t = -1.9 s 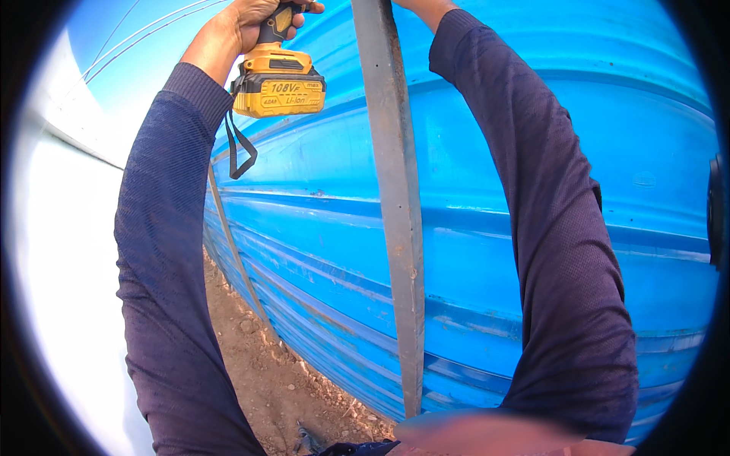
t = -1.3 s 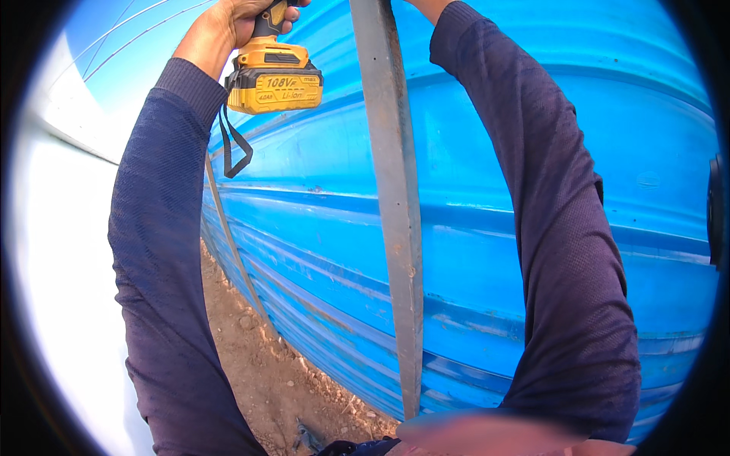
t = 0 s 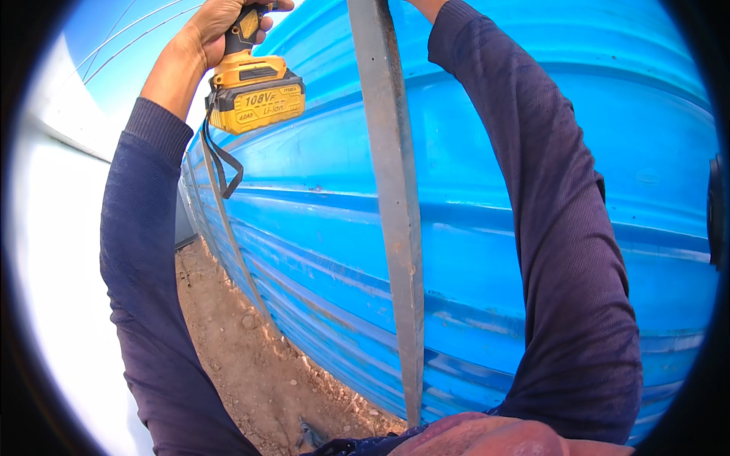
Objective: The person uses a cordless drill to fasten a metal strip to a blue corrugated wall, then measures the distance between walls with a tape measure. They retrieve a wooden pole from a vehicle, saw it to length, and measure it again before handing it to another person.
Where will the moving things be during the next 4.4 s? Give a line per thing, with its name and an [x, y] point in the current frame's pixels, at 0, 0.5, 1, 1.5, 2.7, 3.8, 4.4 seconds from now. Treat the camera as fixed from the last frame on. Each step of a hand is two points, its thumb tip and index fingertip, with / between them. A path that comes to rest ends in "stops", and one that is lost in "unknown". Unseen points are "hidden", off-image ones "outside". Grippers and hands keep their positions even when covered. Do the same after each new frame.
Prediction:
yellow and black cordless drill: [249, 68] [258, 307] [317, 420] [332, 455] outside outside outside
left hand: outside [270, 307]/[267, 275] [325, 414]/[319, 393] [344, 448]/[331, 437] outside unknown
right hand: outside outside [367, 216]/[358, 189] outside/[350, 449] outside outside outside

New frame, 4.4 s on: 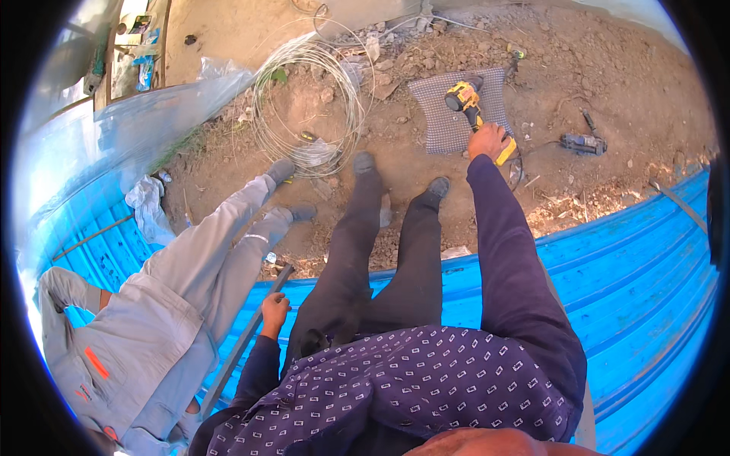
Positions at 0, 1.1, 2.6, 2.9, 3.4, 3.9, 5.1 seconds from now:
yellow and black cordless drill: [476, 117] [456, 119] stops
left hand: [286, 298]/[284, 293] [254, 215]/[255, 206] [141, 115]/[135, 121] [144, 97]/[143, 115] outside outside unknown
right hand: [479, 133]/[486, 130] [475, 208]/[485, 200] [146, 50]/[148, 51] [152, 2]/[150, 6] unknown

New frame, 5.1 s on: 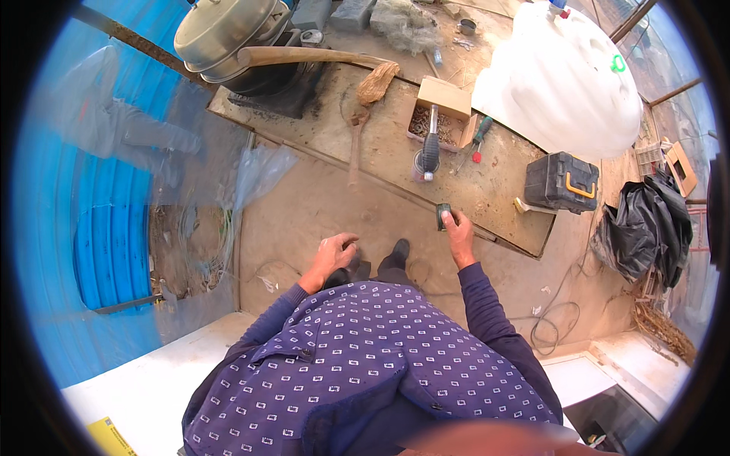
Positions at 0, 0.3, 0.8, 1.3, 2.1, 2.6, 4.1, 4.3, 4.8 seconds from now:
dark green tape measure: [444, 215] [391, 244] [280, 243] [207, 278] [159, 283] [153, 271] [78, 348] [78, 350] [73, 321]
left hand: [354, 245]/[356, 239] [393, 230]/[402, 224] [279, 236]/[283, 226] [215, 276]/[213, 266] [187, 286]/[190, 285] [162, 269]/[165, 269] [116, 373]/[118, 376] [116, 374]/[117, 377] [147, 332]/[151, 335]
right hand: [441, 214]/[445, 206] [384, 255]/[399, 224] [301, 227]/[299, 223] [214, 267]/[219, 263] [152, 247]/[156, 245] [156, 263]/[160, 263] [53, 323]/[55, 325] [50, 330]/[51, 332] unknown

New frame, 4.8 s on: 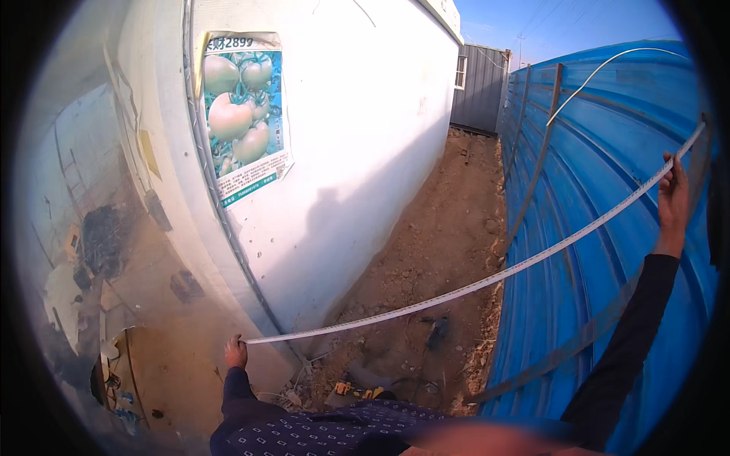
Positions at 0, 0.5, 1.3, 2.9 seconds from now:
dark green tape measure: [240, 343] [244, 318] [275, 315] [267, 96]
left hand: [242, 341]/[239, 336] [240, 307]/[244, 310] [282, 306]/[282, 304] [254, 80]/[255, 84]
right hand: [677, 159]/[671, 153] [653, 126]/[649, 128] [610, 143]/[606, 141] [625, 54]/[624, 46]

